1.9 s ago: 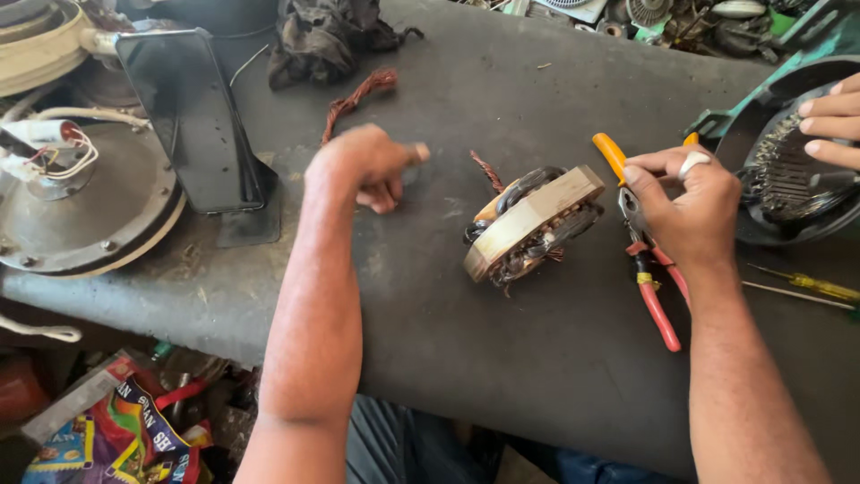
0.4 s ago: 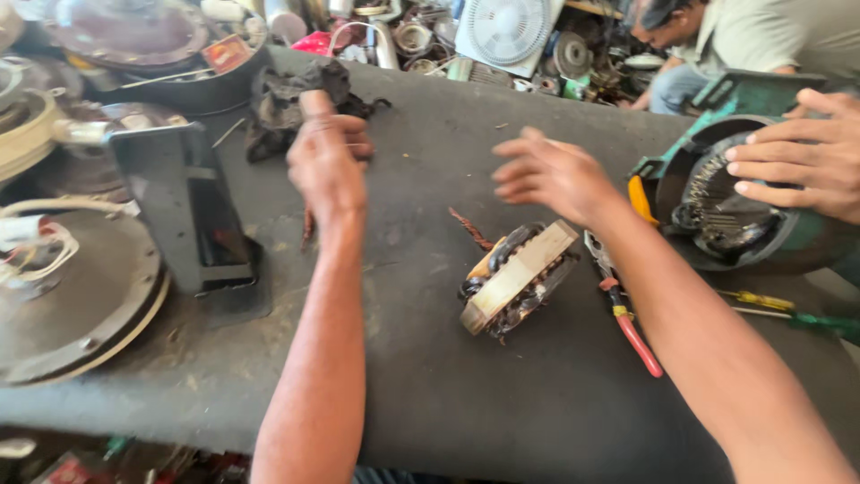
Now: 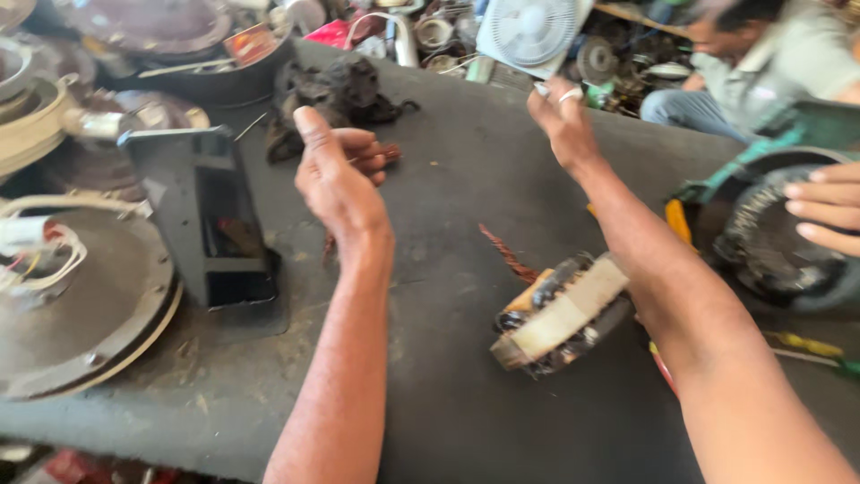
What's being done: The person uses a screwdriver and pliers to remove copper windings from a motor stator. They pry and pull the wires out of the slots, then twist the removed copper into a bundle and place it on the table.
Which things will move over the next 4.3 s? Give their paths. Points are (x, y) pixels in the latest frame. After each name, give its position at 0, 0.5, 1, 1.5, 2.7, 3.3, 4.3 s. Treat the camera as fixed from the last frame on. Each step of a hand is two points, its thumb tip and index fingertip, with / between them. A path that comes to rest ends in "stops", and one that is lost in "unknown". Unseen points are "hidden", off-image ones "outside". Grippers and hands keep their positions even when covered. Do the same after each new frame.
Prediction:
small motor stator with copper windings: (564, 316) (564, 316) (564, 316) (579, 332) (586, 318) (579, 310) (578, 311)
left hand: (304, 119)/(367, 143) (427, 156)/(412, 142) (431, 222)/(419, 191) (562, 267)/(551, 250) (613, 296)/(585, 245) (597, 294)/(520, 281) (614, 295)/(525, 304)
right hand: (551, 82)/(546, 70) (522, 61)/(511, 43) (655, 271)/(637, 280) (678, 294)/(691, 260) (696, 279)/(687, 273) (577, 353)/(595, 334) (577, 340)/(593, 331)

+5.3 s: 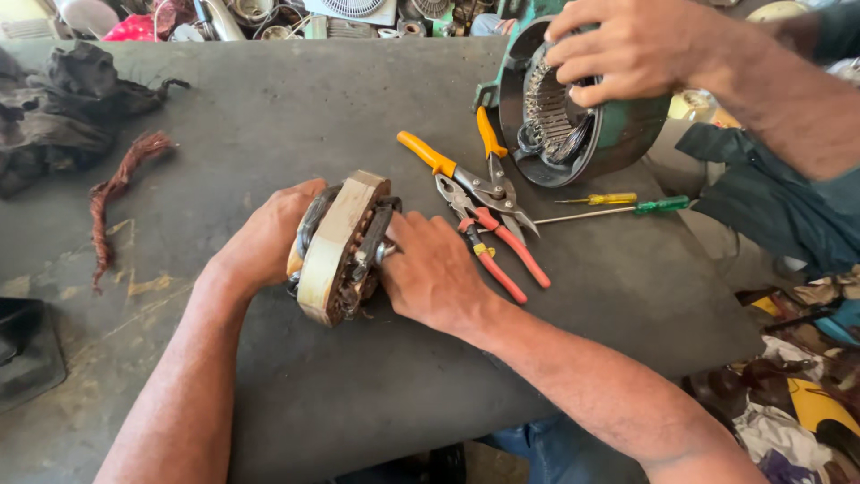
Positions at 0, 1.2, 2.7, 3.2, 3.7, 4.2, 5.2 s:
small motor stator with copper windings: (344, 247) (342, 256) (340, 252) (349, 243) (331, 251) (301, 262) (314, 252)
left hand: (336, 235)/(332, 216) (332, 250)/(343, 212) (330, 255)/(334, 193) (337, 243)/(350, 205) (332, 253)/(339, 195) (280, 280)/(297, 225) (304, 269)/(322, 226)
right hand: (388, 270)/(381, 252) (372, 282)/(364, 259) (374, 273)/(375, 250) (384, 262)/(399, 254) (372, 269)/(369, 258) (373, 279)/(380, 266) (377, 275)/(380, 266)

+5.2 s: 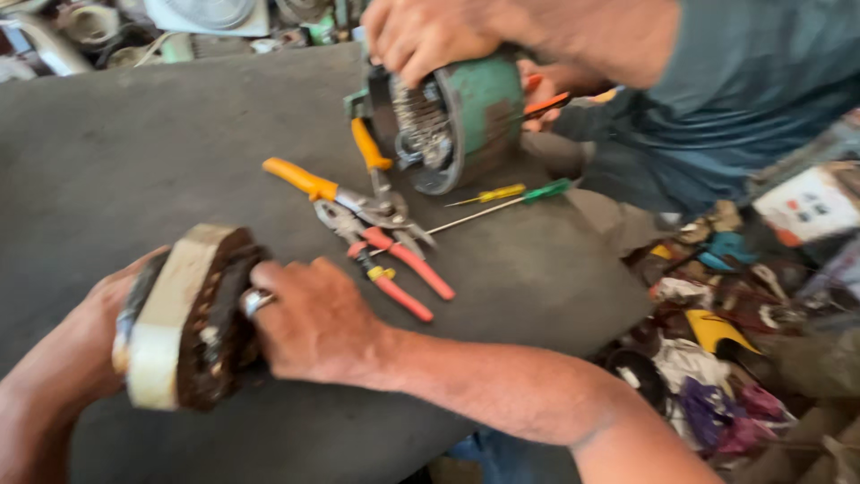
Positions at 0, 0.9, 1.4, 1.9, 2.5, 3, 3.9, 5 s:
small motor stator with copper windings: (188, 317) (213, 303) (231, 300) (242, 297) (273, 283) (271, 290) (264, 294) (258, 290)
left hand: (187, 335)/(200, 283) (228, 320)/(236, 265) (219, 307)/(225, 265) (238, 298)/(244, 257) (245, 294)/(254, 248) (246, 298)/(257, 257) (243, 292)/(253, 256) (241, 295)/(243, 262)
right hand: (266, 328)/(266, 318) (273, 321)/(275, 292) (269, 314)/(279, 299) (274, 308)/(293, 303) (296, 299)/(333, 295) (304, 313)/(333, 297) (303, 309)/(292, 280) (302, 296)/(294, 282)

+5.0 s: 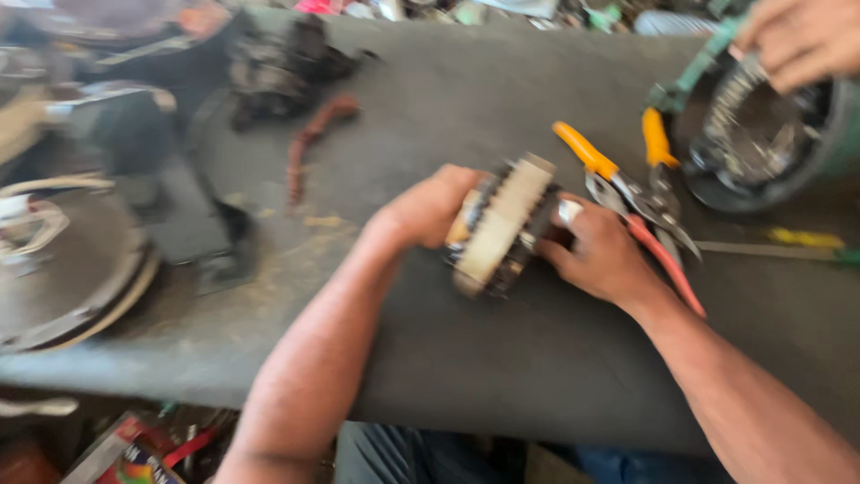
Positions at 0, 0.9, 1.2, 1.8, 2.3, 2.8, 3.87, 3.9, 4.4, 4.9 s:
small motor stator with copper windings: (504, 226) (483, 223) stops
left hand: (489, 225)/(500, 199) (467, 219)/(468, 201) (467, 218)/(467, 201) (463, 224)/(468, 205) (486, 217)/(504, 178) (495, 214)/(512, 176) (487, 244)/(520, 184) (486, 246)/(520, 185) (476, 237)/(508, 189) (487, 236)/(513, 189)
right hand: (538, 245)/(537, 230) (523, 249)/(525, 240) (513, 249)/(519, 232) (511, 247)/(519, 231) (618, 161)/(580, 141) (608, 167)/(571, 151) (548, 253)/(571, 150) (547, 251)/(570, 148) (549, 241)/(616, 146) (547, 237)/(566, 143)

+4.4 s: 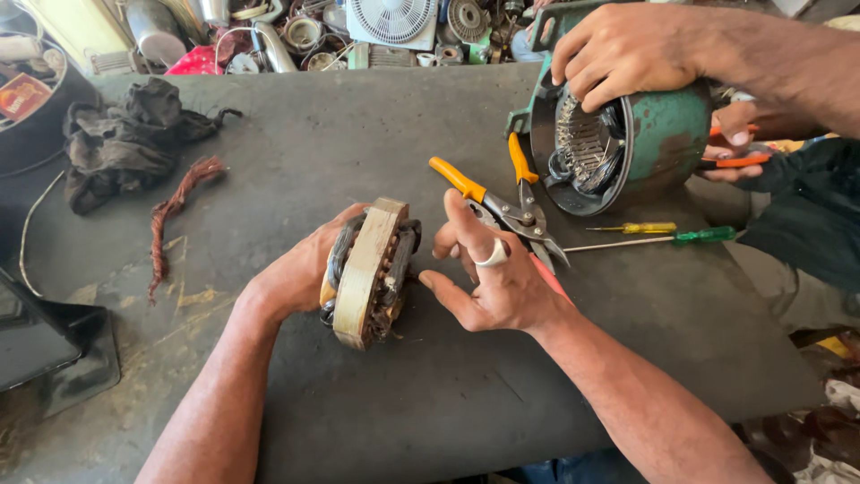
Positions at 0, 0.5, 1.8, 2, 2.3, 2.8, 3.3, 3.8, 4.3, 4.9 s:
small motor stator with copper windings: (370, 273) (374, 271) (372, 271) (368, 272) (374, 270) (371, 272) (359, 274) (386, 269) (395, 271) (370, 277)
left hand: (373, 282)/(394, 232) (383, 279)/(399, 231) (383, 269)/(391, 216) (376, 268)/(387, 216) (380, 286)/(399, 227) (381, 280)/(397, 222) (376, 291)/(391, 228) (380, 279)/(399, 239) (377, 271)/(394, 233) (365, 277)/(380, 243)
right hand: (432, 279)/(457, 191) (434, 273)/(425, 188) (440, 289)/(426, 270) (431, 307)/(415, 251) (430, 310)/(477, 230) (448, 275)/(490, 177) (486, 290)/(494, 299) (593, 98)/(579, 115) (455, 250)/(451, 244) (417, 293)/(417, 272)

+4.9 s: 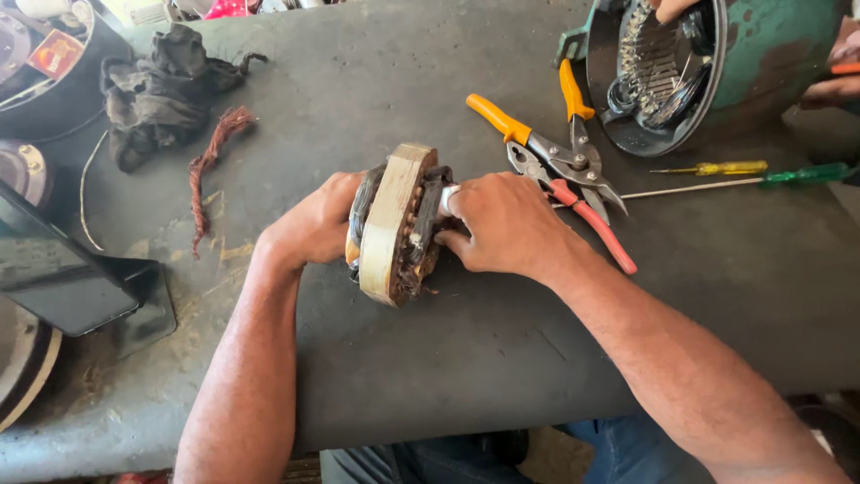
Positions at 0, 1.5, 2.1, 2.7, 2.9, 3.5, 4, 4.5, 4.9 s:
small motor stator with copper windings: (398, 223) (428, 218) (436, 215) (442, 210) (429, 220) (411, 228) (411, 222) (402, 230) (402, 231)
left hand: (392, 223)/(408, 188) (407, 210)/(409, 161) (413, 212)/(431, 174) (408, 208)/(410, 193) (402, 214)/(403, 193) (408, 220)/(421, 188) (401, 219)/(414, 188) (402, 223)/(412, 186) (393, 225)/(404, 196)
right hand: (448, 240)/(448, 218) (457, 233)/(470, 207) (470, 228)/(484, 214) (461, 234)/(459, 207) (437, 255)/(446, 216) (430, 245)/(433, 227) (464, 171)/(452, 94) (428, 213)/(402, 147) (449, 187)/(405, 152)

